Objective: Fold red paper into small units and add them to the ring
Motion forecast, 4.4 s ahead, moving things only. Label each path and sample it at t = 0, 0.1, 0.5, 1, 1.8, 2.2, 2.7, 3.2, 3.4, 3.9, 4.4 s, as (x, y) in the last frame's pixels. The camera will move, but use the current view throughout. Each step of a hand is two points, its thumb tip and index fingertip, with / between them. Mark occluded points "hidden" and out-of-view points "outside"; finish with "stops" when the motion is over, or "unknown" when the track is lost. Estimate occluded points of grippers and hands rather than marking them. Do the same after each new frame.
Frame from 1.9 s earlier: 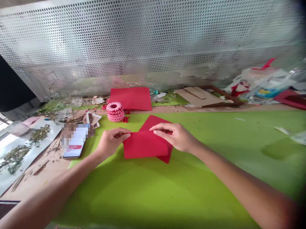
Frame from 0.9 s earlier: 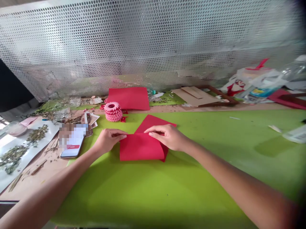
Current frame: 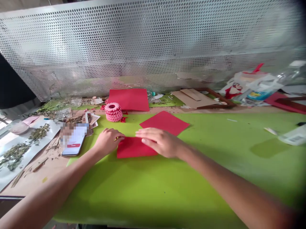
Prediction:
folded red paper: (136, 148) (132, 148) (131, 148) (132, 148) (133, 146) (133, 148) (134, 148) (135, 144) (139, 142) (134, 131) (134, 136)
left hand: (123, 137)/(125, 138) (122, 137)/(124, 138) (119, 135)/(122, 135) (135, 180)/(132, 154) (134, 182)/(131, 155) (132, 181)/(130, 155) (129, 168)/(127, 161) (138, 155)/(139, 155) (136, 147)/(137, 148) (107, 119)/(110, 119) (125, 133)/(129, 135)
right hand: (144, 138)/(136, 134) (138, 147)/(132, 142) (139, 149)/(131, 145) (139, 149)/(132, 144) (134, 181)/(129, 158) (156, 175)/(147, 159) (156, 175)/(147, 158) (154, 169)/(148, 156) (144, 149)/(142, 148) (145, 129)/(144, 132) (140, 134)/(141, 136)

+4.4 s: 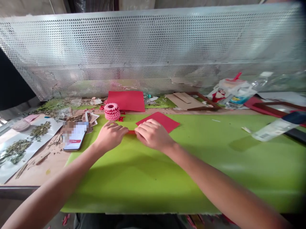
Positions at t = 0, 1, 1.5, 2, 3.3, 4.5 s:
folded red paper: (131, 132) (130, 137) (128, 136) (129, 129) (130, 127) (127, 126)
left hand: (123, 130)/(126, 132) (115, 129)/(121, 114) (115, 121)/(117, 124) (117, 121)/(117, 116) (121, 126)/(120, 123) (110, 116)/(115, 118)
right hand: (137, 130)/(137, 133) (136, 137)/(138, 136) unknown

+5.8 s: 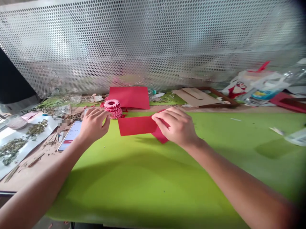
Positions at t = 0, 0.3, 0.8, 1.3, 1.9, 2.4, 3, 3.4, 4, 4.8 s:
folded red paper: (137, 125) (136, 132) (127, 131) (129, 129) (136, 134) (140, 133) (134, 145) stops
left hand: (110, 117)/(113, 117) (127, 129)/(130, 125) (116, 121)/(121, 122) (118, 120)/(122, 117) (118, 123)/(118, 110) (112, 134)/(125, 133) (128, 140)/(131, 129) stops
right hand: (154, 119)/(152, 121) (145, 127)/(144, 128) (148, 127)/(146, 120) (141, 132)/(142, 136) (146, 123)/(158, 131) (153, 125)/(148, 127) (139, 138)/(133, 128) stops

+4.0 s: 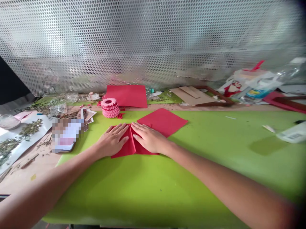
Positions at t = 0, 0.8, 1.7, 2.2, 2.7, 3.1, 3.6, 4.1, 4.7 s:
folded red paper: (132, 142) (132, 143) (132, 142) (131, 142) (130, 151) (130, 159) (129, 159) (130, 161) (135, 156)
left hand: (128, 137)/(129, 126) (127, 138)/(131, 127) (128, 137)/(130, 127) (127, 138)/(130, 128) (126, 140)/(129, 127) (127, 137)/(129, 135) (126, 139)/(128, 138) (126, 139)/(127, 139) (121, 140)/(127, 136)
right hand: (133, 135)/(130, 125) (135, 137)/(130, 126) (134, 137)/(130, 127) (134, 137)/(130, 127) (134, 140)/(127, 131) (130, 147)/(128, 141) (130, 151)/(128, 143) (132, 152)/(127, 144) (137, 147)/(130, 142)

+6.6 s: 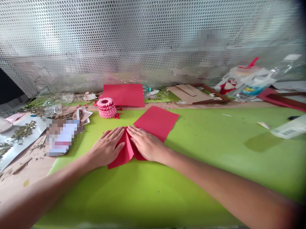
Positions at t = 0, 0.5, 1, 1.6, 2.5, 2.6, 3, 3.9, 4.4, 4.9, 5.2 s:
folded red paper: (129, 148) (128, 141) (116, 134) (115, 135) (114, 133) (114, 133) (120, 134) (120, 142) (121, 133) (122, 142) (123, 142)
red paper half-sheet: hidden hidden (134, 135) (137, 143) (136, 116) stops
left hand: (123, 143)/(124, 130) (123, 142)/(125, 130) (122, 141)/(121, 128) (122, 143)/(119, 124) (121, 141)/(120, 122) (120, 139)/(119, 122) (124, 139)/(123, 124) (123, 133)/(125, 125) (108, 119)/(116, 118) (121, 131)/(123, 131) (121, 132)/(124, 131)
right hand: (131, 139)/(126, 130) (133, 134)/(128, 127) (131, 139)/(129, 127) (129, 147)/(124, 132) (130, 151)/(127, 144) (131, 147)/(128, 140) (133, 138)/(128, 123) (131, 140)/(128, 122) (130, 131)/(134, 132) (128, 134)/(128, 130) (129, 135)/(128, 128)

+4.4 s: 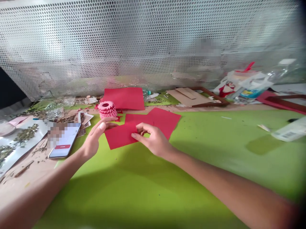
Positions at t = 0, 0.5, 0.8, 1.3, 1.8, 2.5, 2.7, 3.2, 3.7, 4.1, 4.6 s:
folded red paper: (122, 135) (123, 145) (123, 145) (123, 144) (124, 144) (128, 136) (130, 133) (130, 135) (129, 134) (128, 141) (126, 140)
left hand: (109, 122)/(117, 121) (122, 134)/(124, 134) (122, 135)/(125, 134) (122, 135)/(124, 133) (121, 133)/(124, 134) (119, 132)/(120, 131) (117, 130)/(118, 127) (118, 129)/(118, 128) (116, 129)/(118, 129) (116, 134)/(118, 135) (115, 135)/(119, 133)
right hand: (131, 134)/(134, 135) (129, 137)/(129, 133) (129, 138)/(129, 131) (130, 134)/(129, 132) (131, 133)/(129, 132) (134, 128)/(133, 130) (137, 125)/(136, 126) (137, 126)/(135, 127) (137, 127)/(135, 127) (133, 133)/(132, 133) (132, 135)/(129, 135)

